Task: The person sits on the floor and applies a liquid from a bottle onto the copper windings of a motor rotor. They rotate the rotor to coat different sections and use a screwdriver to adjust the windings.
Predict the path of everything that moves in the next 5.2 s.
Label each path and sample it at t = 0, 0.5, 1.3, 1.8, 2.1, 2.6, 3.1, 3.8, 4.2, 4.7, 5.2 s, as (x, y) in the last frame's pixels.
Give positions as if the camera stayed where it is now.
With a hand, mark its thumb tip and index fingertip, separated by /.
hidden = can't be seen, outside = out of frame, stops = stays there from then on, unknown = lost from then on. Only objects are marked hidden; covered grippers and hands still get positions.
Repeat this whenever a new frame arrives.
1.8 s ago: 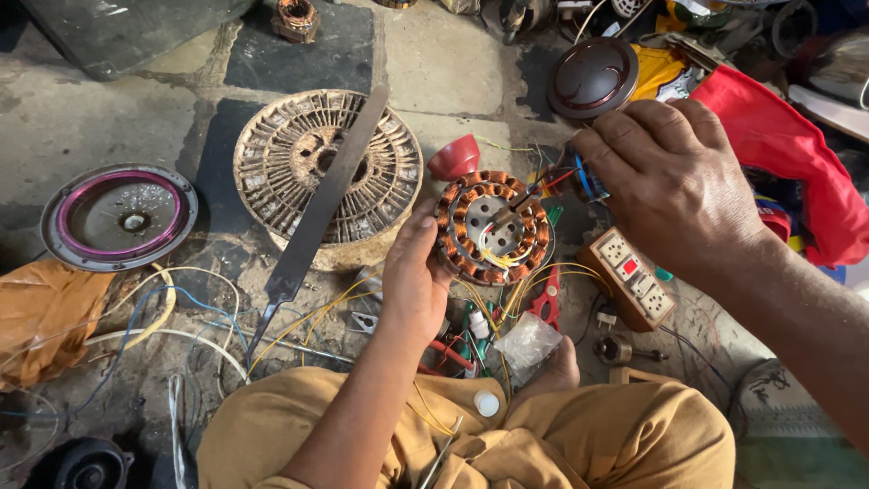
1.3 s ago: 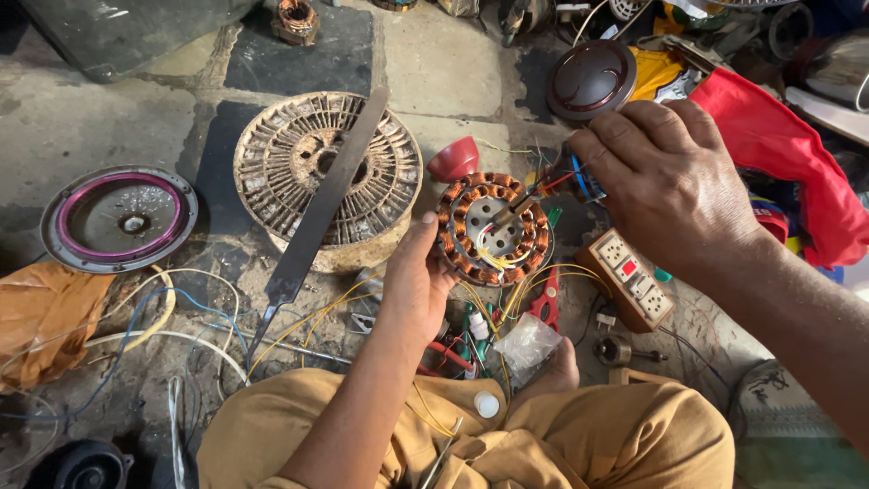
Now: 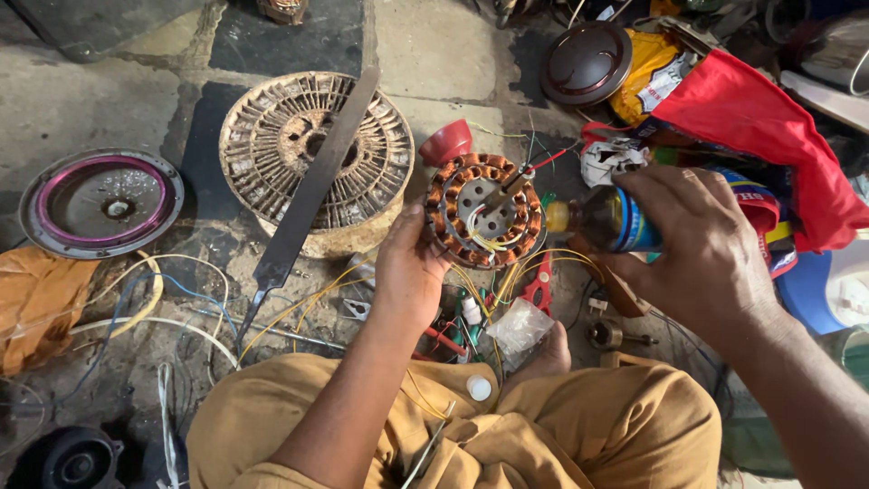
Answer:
brown bottle with blue label: (622, 219) (587, 234) (577, 228) (577, 228) (581, 226) (580, 216) (582, 225) (595, 221) (594, 220) (602, 218) (601, 223)
right hand: (604, 261)/(626, 180) (591, 269)/(583, 189) (588, 252)/(570, 185) (596, 256)/(572, 185) (598, 250)/(574, 184) (600, 233)/(576, 171) (601, 239)/(577, 183) (611, 232)/(590, 178) (611, 230)/(591, 177) (619, 229)/(600, 177) (620, 237)/(597, 180)

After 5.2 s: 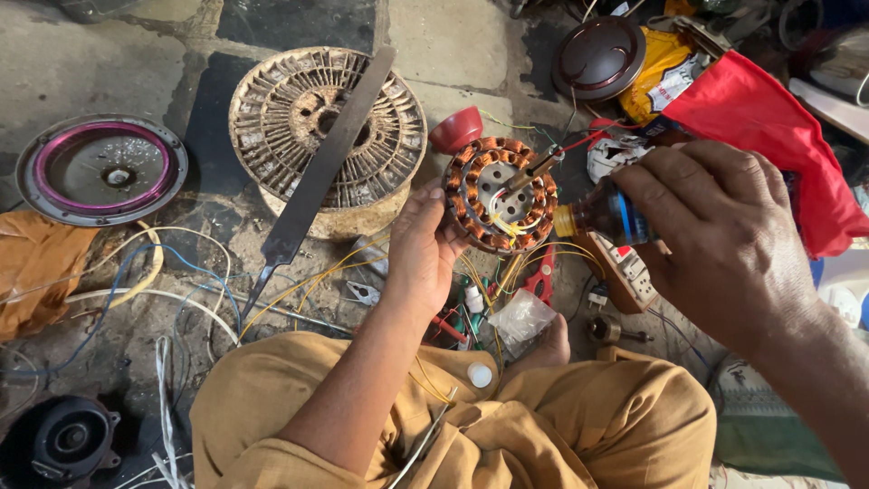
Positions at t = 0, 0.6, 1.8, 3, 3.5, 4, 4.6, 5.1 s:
brown bottle with blue label: (622, 213) (621, 214) (622, 208) (631, 196) stops
right hand: (639, 228)/(623, 170) (641, 231)/(623, 173) (638, 222)/(624, 166) (650, 217)/(640, 155) stops

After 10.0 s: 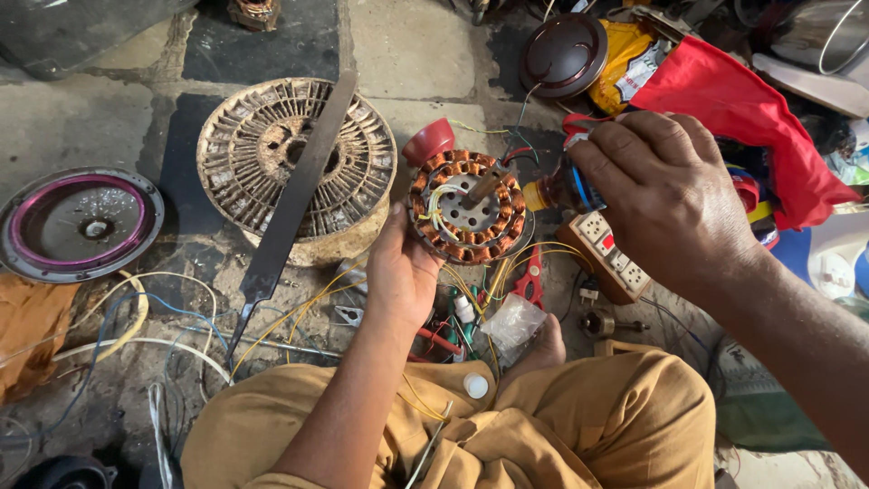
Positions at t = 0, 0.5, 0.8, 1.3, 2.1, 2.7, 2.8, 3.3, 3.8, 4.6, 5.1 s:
left hand: (394, 206)/(417, 193) (403, 222)/(429, 202) (398, 212)/(419, 197) (395, 206)/(420, 193) (403, 216)/(428, 201) (396, 203)/(419, 189) (395, 203)/(419, 188) (399, 211)/(422, 197) (404, 216)/(429, 199) (401, 211)/(422, 197) (400, 205)/(422, 187)
right hand: (610, 195)/(578, 144) (601, 189)/(575, 134) (594, 187)/(570, 127) (600, 191)/(574, 137) (605, 188)/(577, 131) (596, 190)/(578, 132) (598, 190)/(579, 133) (606, 180)/(578, 127) (602, 186)/(578, 132) stops

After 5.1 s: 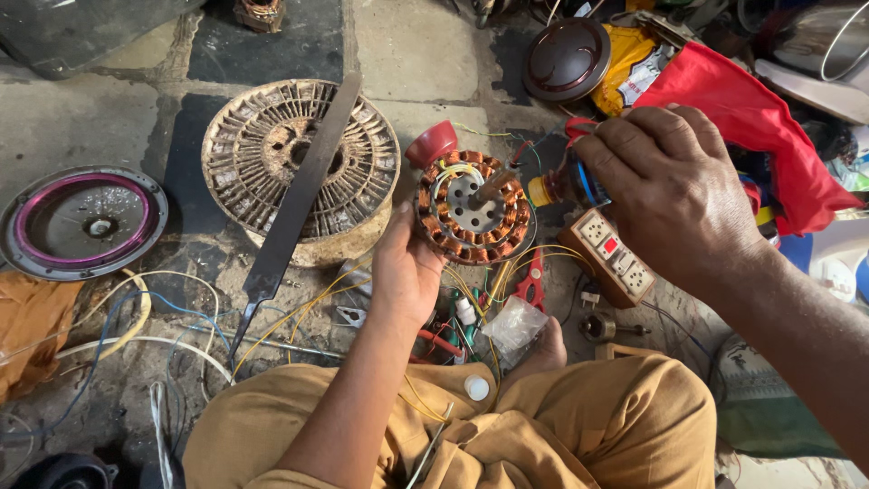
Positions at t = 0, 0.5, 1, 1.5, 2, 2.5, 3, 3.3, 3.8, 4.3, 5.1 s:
left hand: (403, 206)/(425, 189) (400, 205)/(425, 188) (407, 218)/(432, 201) (410, 227)/(438, 207) (400, 214)/(423, 199) (402, 212)/(421, 200) (401, 212)/(421, 198) (400, 209)/(422, 195) (399, 210)/(420, 196) (407, 221)/(432, 205) (399, 212)/(421, 190)

